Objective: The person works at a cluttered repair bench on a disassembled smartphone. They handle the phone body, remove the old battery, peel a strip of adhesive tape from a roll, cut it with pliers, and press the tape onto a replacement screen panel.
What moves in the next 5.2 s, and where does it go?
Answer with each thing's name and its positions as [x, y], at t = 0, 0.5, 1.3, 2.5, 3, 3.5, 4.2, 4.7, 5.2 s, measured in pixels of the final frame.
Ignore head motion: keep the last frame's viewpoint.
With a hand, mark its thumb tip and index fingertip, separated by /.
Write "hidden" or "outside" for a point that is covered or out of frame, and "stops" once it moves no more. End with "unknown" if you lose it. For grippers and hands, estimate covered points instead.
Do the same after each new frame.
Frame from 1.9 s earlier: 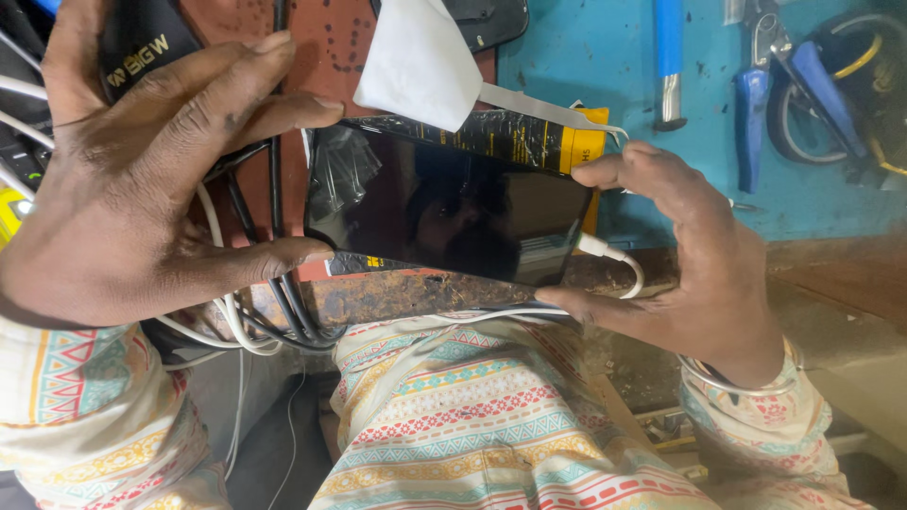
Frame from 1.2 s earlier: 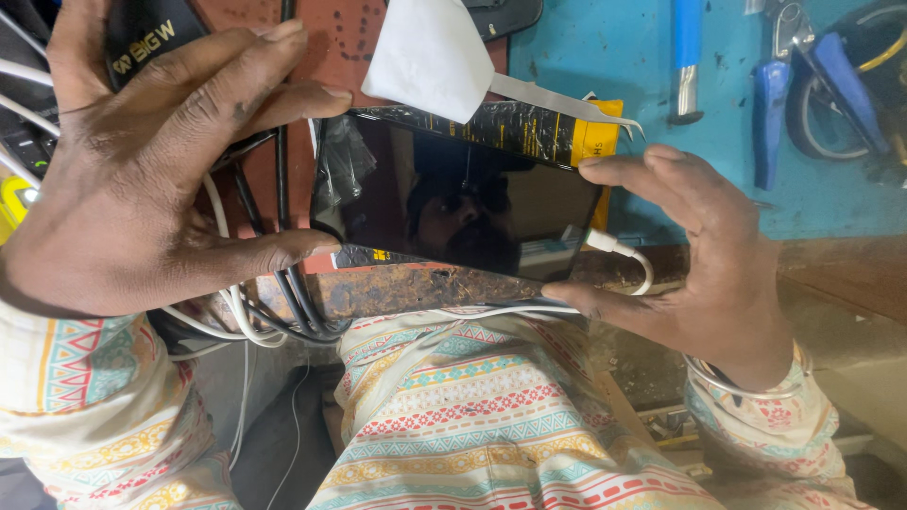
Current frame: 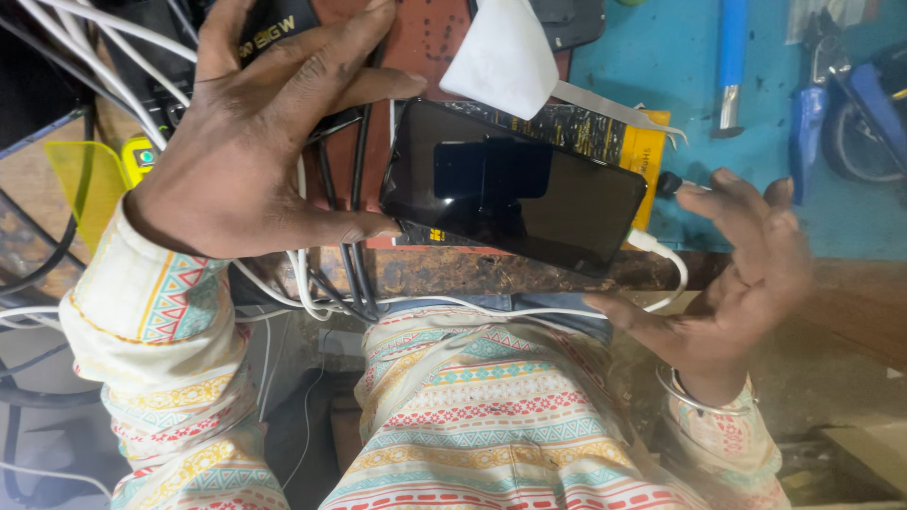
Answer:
smartphone body with exposed circuit board: [512, 188] [525, 198] [533, 217] [531, 214] [530, 213] [534, 214] [541, 213] [541, 211] [533, 211]
replacement screen panel with green backing: [512, 188] [525, 198] [533, 217] [531, 214] [530, 213] [534, 214] [541, 213] [541, 211] [533, 211]
left hand: [381, 243]/[375, 10] [396, 253]/[390, 19] [410, 268]/[419, 79] [394, 260]/[390, 211] [394, 263]/[402, 190] [400, 258]/[398, 162] [424, 256]/[413, 137] [426, 250]/[397, 166] [418, 256]/[389, 168]
right hand: [588, 299]/[782, 216] [591, 296]/[696, 232] [603, 308]/[646, 304] [582, 296]/[682, 239] [582, 295]/[681, 240] [585, 295]/[680, 238] [588, 293]/[686, 238] [599, 311]/[669, 236] [603, 309]/[670, 228]

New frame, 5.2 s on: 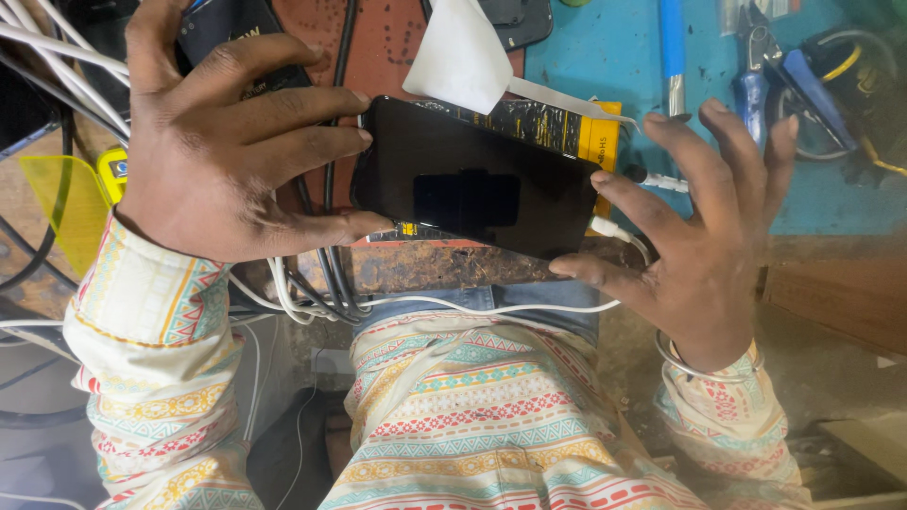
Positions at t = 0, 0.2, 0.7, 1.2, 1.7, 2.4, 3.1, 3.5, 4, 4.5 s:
smartphone body with exposed circuit board: [475, 178] [474, 178] [470, 178] [449, 182] [427, 188] [411, 190] [399, 186] [406, 190] [429, 191] [444, 193]
replacement screen panel with green backing: [475, 178] [474, 178] [470, 178] [449, 182] [427, 188] [402, 186] [393, 184] [406, 190] [429, 191] [444, 193]
left hand: [368, 226]/[335, 143] [371, 227]/[336, 145] [373, 232]/[338, 142] [346, 234]/[321, 149] [334, 240]/[302, 158] [323, 244]/[296, 163] [318, 244]/[290, 160] [322, 246]/[295, 140] [327, 243]/[303, 127] [356, 251]/[309, 100]
right hand: [550, 271]/[607, 192] [549, 268]/[607, 196] [534, 271]/[565, 174] [480, 259]/[498, 157] [418, 257]/[439, 143] [369, 256]/[373, 129] [365, 249]/[366, 120] [402, 269]/[416, 140] [538, 301]/[567, 187] [529, 301]/[593, 165]

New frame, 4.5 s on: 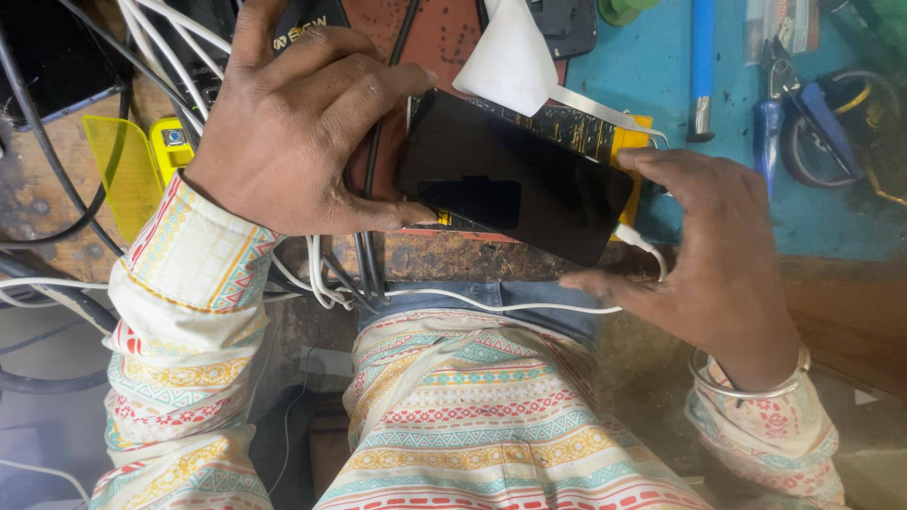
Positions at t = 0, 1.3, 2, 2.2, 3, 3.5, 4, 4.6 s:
smartphone body with exposed circuit board: [513, 177] [521, 181] [512, 199] [504, 201] [511, 171] [508, 174] [510, 169] [453, 219]
replacement screen panel with green backing: [513, 177] [521, 181] [512, 199] [504, 201] [511, 171] [508, 174] [510, 169] hidden
left hand: [428, 224]/[412, 87] [418, 216]/[417, 84] [429, 219]/[435, 71] [423, 229]/[412, 62] [470, 224]/[352, 92] [488, 214]/[383, 114] [479, 196]/[436, 114] [307, 215]/[466, 135]
right hand: [572, 282]/[647, 161] [557, 274]/[691, 137] [578, 257]/[592, 186] [573, 257]/[587, 203] [574, 244]/[582, 187] [577, 248]/[581, 191] [582, 260]/[610, 202] [491, 333]/[504, 320]

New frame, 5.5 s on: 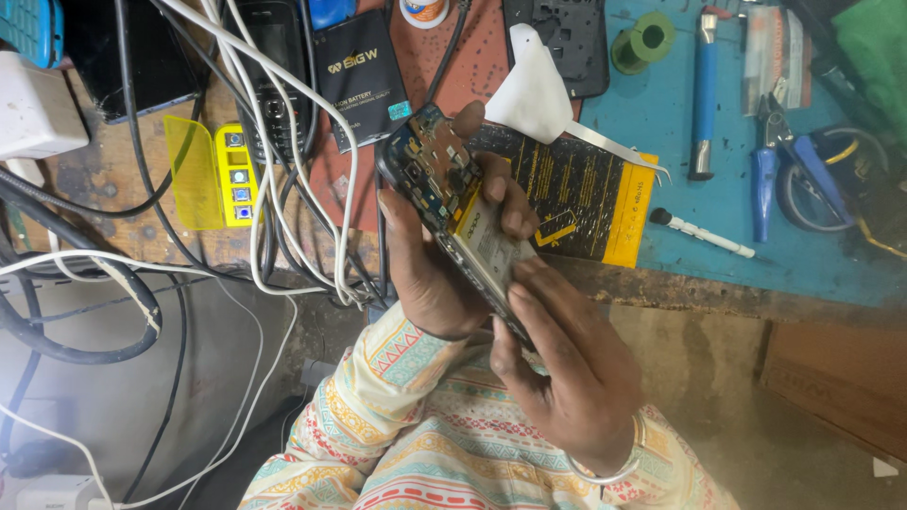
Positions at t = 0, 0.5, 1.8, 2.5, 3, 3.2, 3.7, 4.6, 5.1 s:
smartphone body with exposed circuit board: [461, 220] [488, 242] [533, 276] [541, 270] [544, 258] [547, 257] [540, 259] [526, 205] [536, 189]
replacement screen panel with green backing: hidden [481, 242] [533, 276] [541, 270] [544, 258] [547, 257] [540, 259] [526, 205] hidden
white OPPO battery with yellow edges: [489, 252] hidden hidden hidden hidden hidden hidden hidden [565, 228]
left hand: [371, 204]/[473, 139] [465, 204]/[489, 179] [568, 247]/[577, 206] [583, 241]/[592, 208] [598, 237]/[601, 210] [604, 235]/[606, 204] [591, 236]/[595, 210] [561, 190]/[550, 135] [545, 267]/[581, 165]
right hand: [500, 325]/[519, 286] [544, 325]/[556, 282] [605, 285]/[588, 272] [611, 273]/[596, 259] [622, 261]/[607, 246] [624, 260]/[609, 245] [617, 260]/[601, 247] [572, 282]/[576, 243] [535, 325]/[582, 269]

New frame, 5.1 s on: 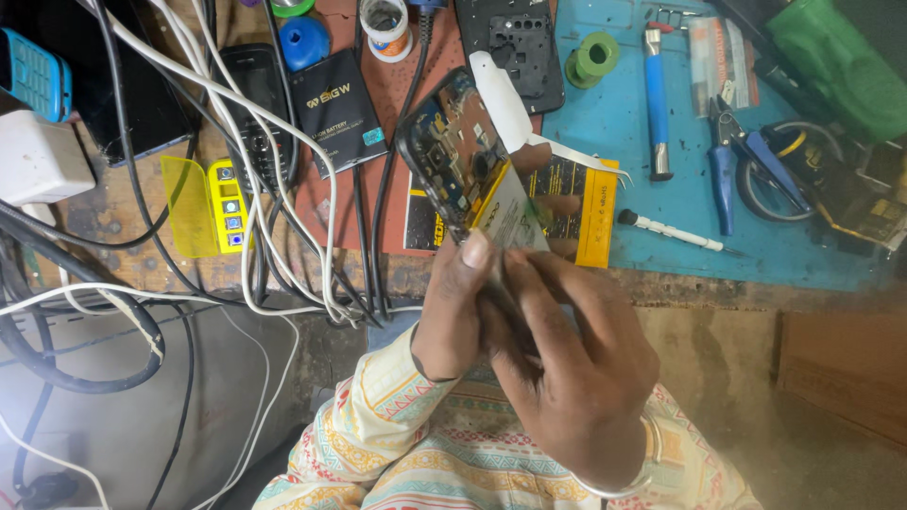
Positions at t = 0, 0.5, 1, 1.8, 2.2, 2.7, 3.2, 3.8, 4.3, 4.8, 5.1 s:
smartphone body with exposed circuit board: [475, 184] [501, 247] [515, 276] [512, 258] [495, 237] [459, 206] [403, 195] [362, 178] [333, 173] [475, 236] [484, 237]
white OPPO battery with yellow edges: [510, 220] [492, 293] [481, 324] [501, 298] [491, 276] [480, 246] [550, 199] [533, 191] stops
white charging cable: [519, 377] [519, 377] [519, 377] [519, 377] [519, 377] [519, 377] [519, 377] [490, 298] [443, 378] hidden hidden
left hand: [478, 249]/[520, 162] [479, 275]/[550, 232] [502, 299]/[556, 284] [496, 285]/[547, 253] [476, 261]/[544, 214] [428, 221]/[487, 194] [326, 186]/[441, 162] [283, 211]/[401, 149] [239, 192]/[371, 140] [403, 224]/[524, 221] [423, 221]/[531, 213]
right hand: [492, 313]/[519, 252] [531, 240]/[591, 149] [549, 255]/[603, 107] [640, 267]/[671, 168] [567, 259]/[606, 190] [541, 243]/[553, 240] [574, 192]/[622, 158] [481, 299]/[497, 272] [456, 396]/[435, 351] [613, 343]/[629, 246] [577, 319]/[604, 231]

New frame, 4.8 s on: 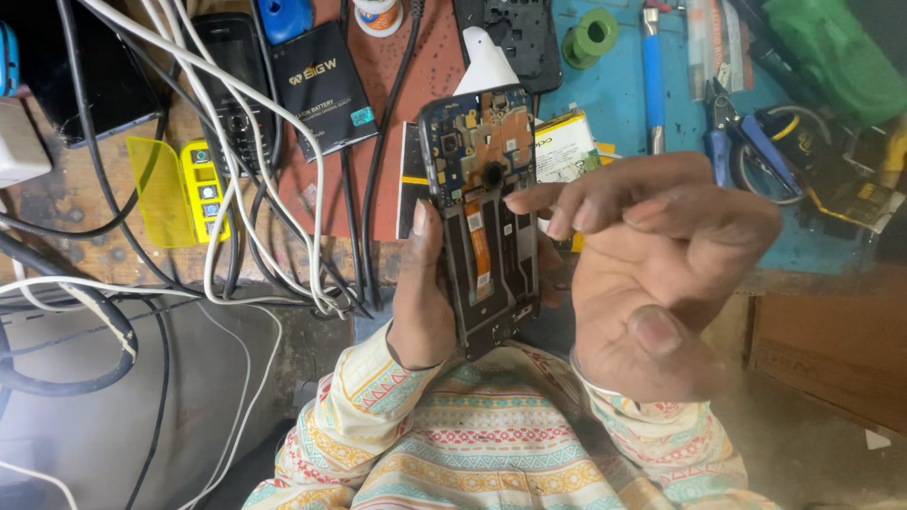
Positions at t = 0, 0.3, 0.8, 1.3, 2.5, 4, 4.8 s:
smartphone body with exposed circuit board: [485, 220] [496, 220] [498, 217] [433, 154] [579, 30] outside outside
replacement screen panel with green backing: hidden hidden hidden hidden [443, 152] [474, 168] [464, 181]
left hand: [410, 206]/[534, 203] [433, 203]/[542, 195] [433, 202]/[540, 198] [356, 158]/[478, 129] [354, 141]/[481, 97] [475, 180]/[464, 120] [445, 194]/[442, 158]
right hand: [650, 326]/[662, 225] [611, 302]/[637, 209] [615, 283]/[666, 188] [454, 296]/[515, 204] [544, 88]/[627, 40] outside [560, 229]/[609, 144]

